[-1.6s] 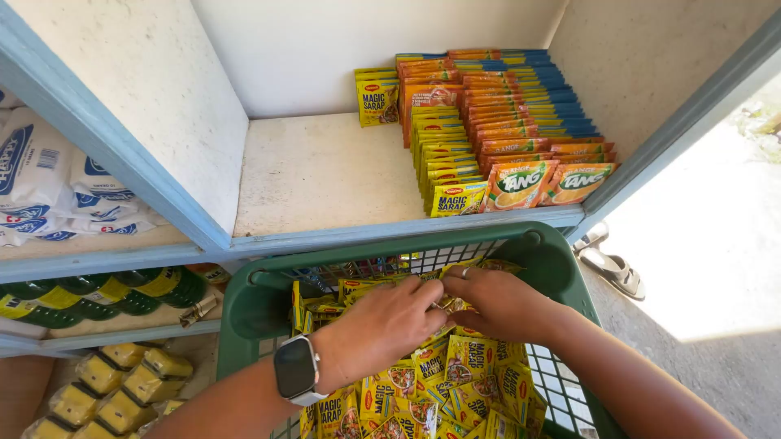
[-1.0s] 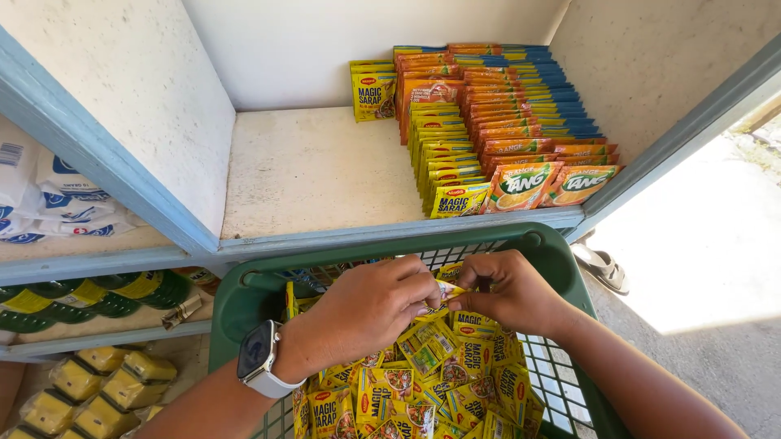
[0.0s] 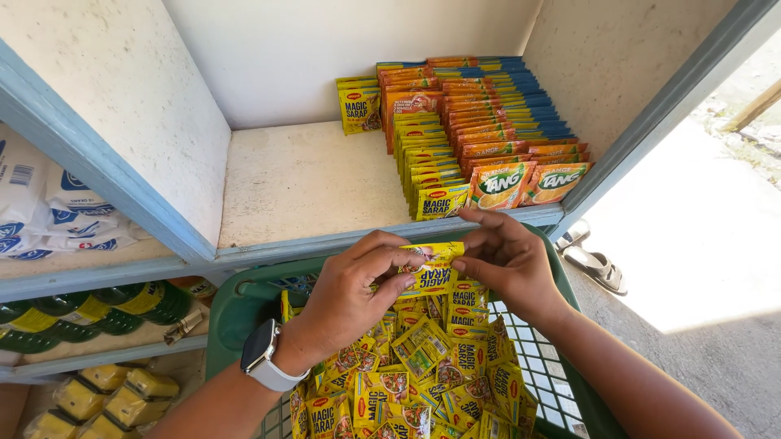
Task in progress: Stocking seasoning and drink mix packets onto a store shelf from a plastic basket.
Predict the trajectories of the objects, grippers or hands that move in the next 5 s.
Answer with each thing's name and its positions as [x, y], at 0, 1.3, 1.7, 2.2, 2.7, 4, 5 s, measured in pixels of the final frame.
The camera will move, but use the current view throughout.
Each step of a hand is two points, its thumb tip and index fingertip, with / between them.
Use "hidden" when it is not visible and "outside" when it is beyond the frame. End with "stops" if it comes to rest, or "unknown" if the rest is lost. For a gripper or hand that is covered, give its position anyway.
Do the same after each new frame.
yellow Magic Sarap sachet: [428, 268] [338, 56] [347, 110] [354, 114] stops
left hand: [413, 280]/[420, 259] [322, 70]/[308, 65] [336, 119]/[329, 109] [346, 125]/[339, 121] [345, 125]/[335, 118] [335, 116]/[306, 88] [391, 320]/[391, 317]
right hand: [459, 265]/[462, 216] [391, 122]/[393, 96] [336, 164]/[345, 140] [342, 145]/[364, 120] [348, 129]/[355, 117] [344, 136]/[354, 120] [387, 250]/[376, 251]

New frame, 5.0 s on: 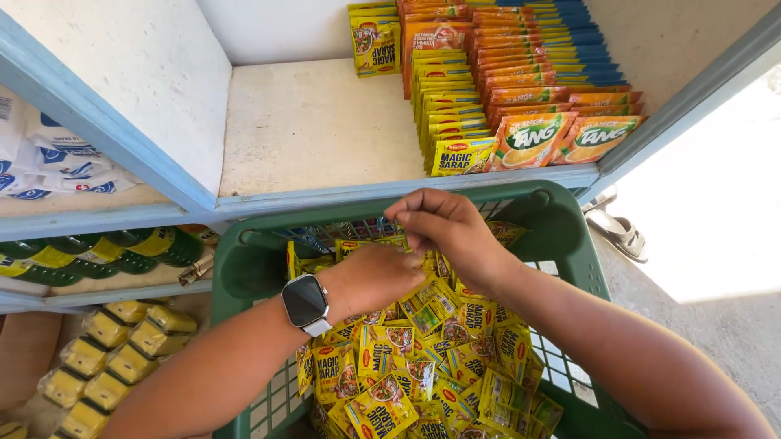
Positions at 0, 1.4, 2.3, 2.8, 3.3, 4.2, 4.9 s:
yellow Magic Sarap sachet: hidden [426, 232] [362, 15] [363, 47] [377, 54] [378, 46] [385, 44]
left hand: [404, 288]/[404, 285] [405, 253]/[413, 252] [338, 36]/outside [354, 52]/[342, 30] [366, 64]/[355, 52] [365, 63]/[352, 46] [355, 49]/[342, 38]
right hand: [404, 217]/[391, 218] [467, 183]/[448, 161] [433, 118]/[439, 68] [362, 110]/[375, 83] [373, 87]/[384, 62] [369, 79]/[386, 58] [368, 86]/[378, 66]

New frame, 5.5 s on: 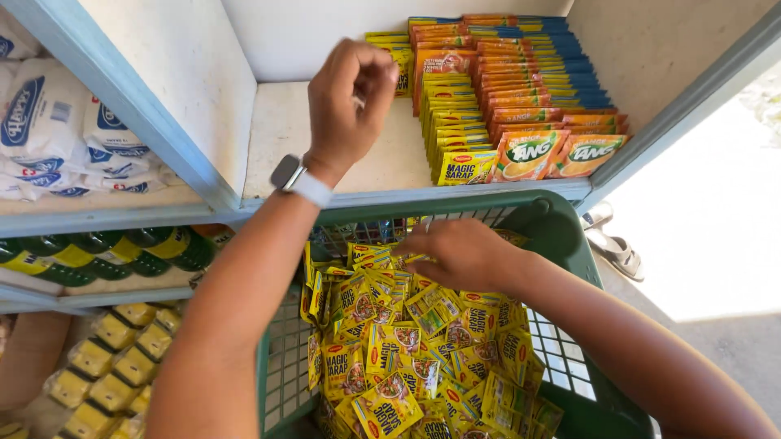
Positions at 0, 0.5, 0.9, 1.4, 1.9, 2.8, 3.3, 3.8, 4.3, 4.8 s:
yellow Magic Sarap sachet: hidden hidden hidden [426, 280] [411, 185] [391, 77] stops
left hand: [389, 64]/[381, 67] [397, 280]/[407, 282] [387, 295]/[385, 295] [408, 277]/[403, 261] [400, 189]/[397, 176] [379, 82]/[362, 73] [380, 83]/[370, 76] [379, 83]/[369, 77] [378, 87]/[366, 73] [375, 84]/[360, 69]
right hand: [411, 271]/[399, 253] [439, 312]/[422, 290] [433, 317]/[415, 287] [444, 316]/[448, 282] [435, 209]/[451, 203] [380, 120]/[396, 93] stops

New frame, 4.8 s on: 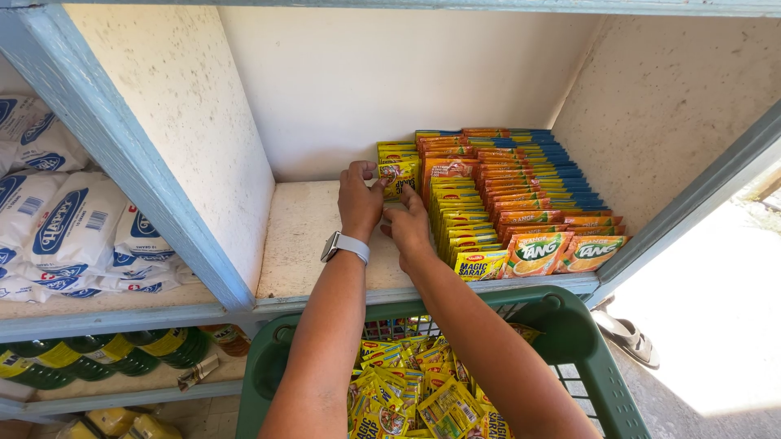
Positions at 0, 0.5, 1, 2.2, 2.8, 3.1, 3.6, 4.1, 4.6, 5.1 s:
yellow Magic Sarap sachet: hidden hidden hidden hidden hidden hidden [419, 357] [422, 226] [388, 164] [393, 182]
left hand: [384, 180]/[371, 168] [385, 181]/[378, 177] [386, 181]/[375, 172] [388, 144]/[379, 128] [376, 396]/[379, 392] [375, 401]/[381, 399] [405, 364]/[402, 349] [408, 237]/[405, 215] [374, 169]/[368, 161] [381, 185]/[374, 175]
right hand: [388, 212]/[405, 185] [388, 210]/[406, 186] [385, 207]/[406, 186] [371, 222]/[388, 158] [426, 418]/[430, 402] [432, 433]/[432, 408] [429, 387]/[441, 371] [445, 234]/[449, 227] [389, 223]/[394, 194] [396, 212]/[395, 188]

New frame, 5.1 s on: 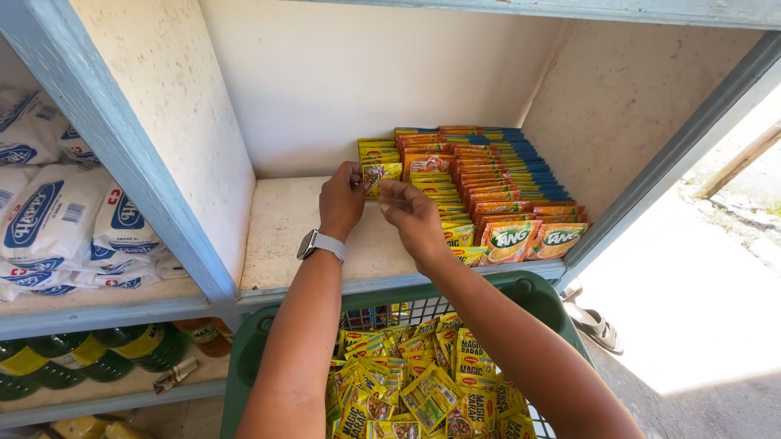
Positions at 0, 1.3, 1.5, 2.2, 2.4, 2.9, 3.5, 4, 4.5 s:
left hand: [368, 182]/[361, 172] [428, 244]/[424, 234] [440, 251]/[434, 236] [444, 241]/[443, 228] [439, 237]/[442, 226] [434, 241]/[435, 228] [430, 275]/[424, 260] [417, 265]/[412, 226] [390, 372]/[387, 370]
right hand: [385, 208]/[384, 184] [468, 270]/[468, 252] [467, 263]/[469, 254] [476, 251]/[474, 244] [477, 249]/[471, 243] [477, 247]/[465, 238] [475, 255]/[459, 230] [480, 263]/[478, 241] [440, 378]/[437, 367]

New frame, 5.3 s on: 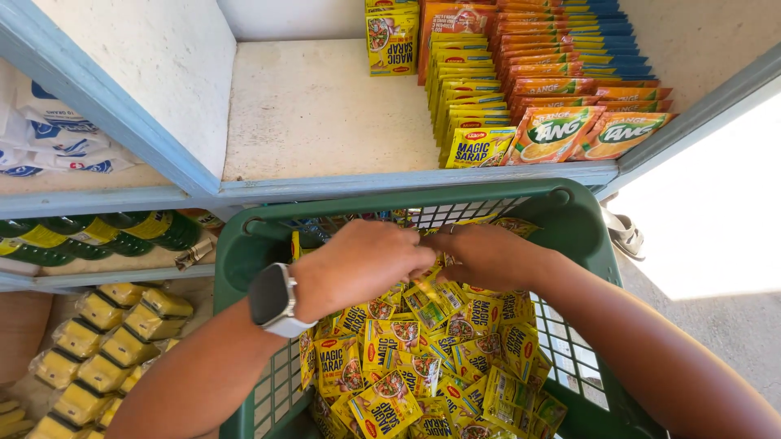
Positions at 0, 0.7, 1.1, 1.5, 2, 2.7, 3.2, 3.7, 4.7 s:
yellow Magic Sarap sachet: [426, 284] [436, 224] [404, 173] [349, 86] [376, 41] [388, 49] [390, 49] [393, 51] [370, 77]
left hand: [404, 269]/[408, 270] [395, 226]/[397, 215] [391, 176]/[386, 130] [338, 104]/[332, 94] [367, 54]/[357, 42] [370, 52]/[358, 49] [368, 53]/[358, 51] [372, 52]/[363, 15] [340, 19]/outside
right hand: [442, 276]/[426, 250] [451, 225]/[432, 200] [413, 174]/[410, 136] [370, 93]/[370, 81] [369, 104]/[388, 59] [369, 99]/[393, 56] [369, 100]/[396, 52] [374, 105]/[397, 56] [385, 155]/[367, 107]

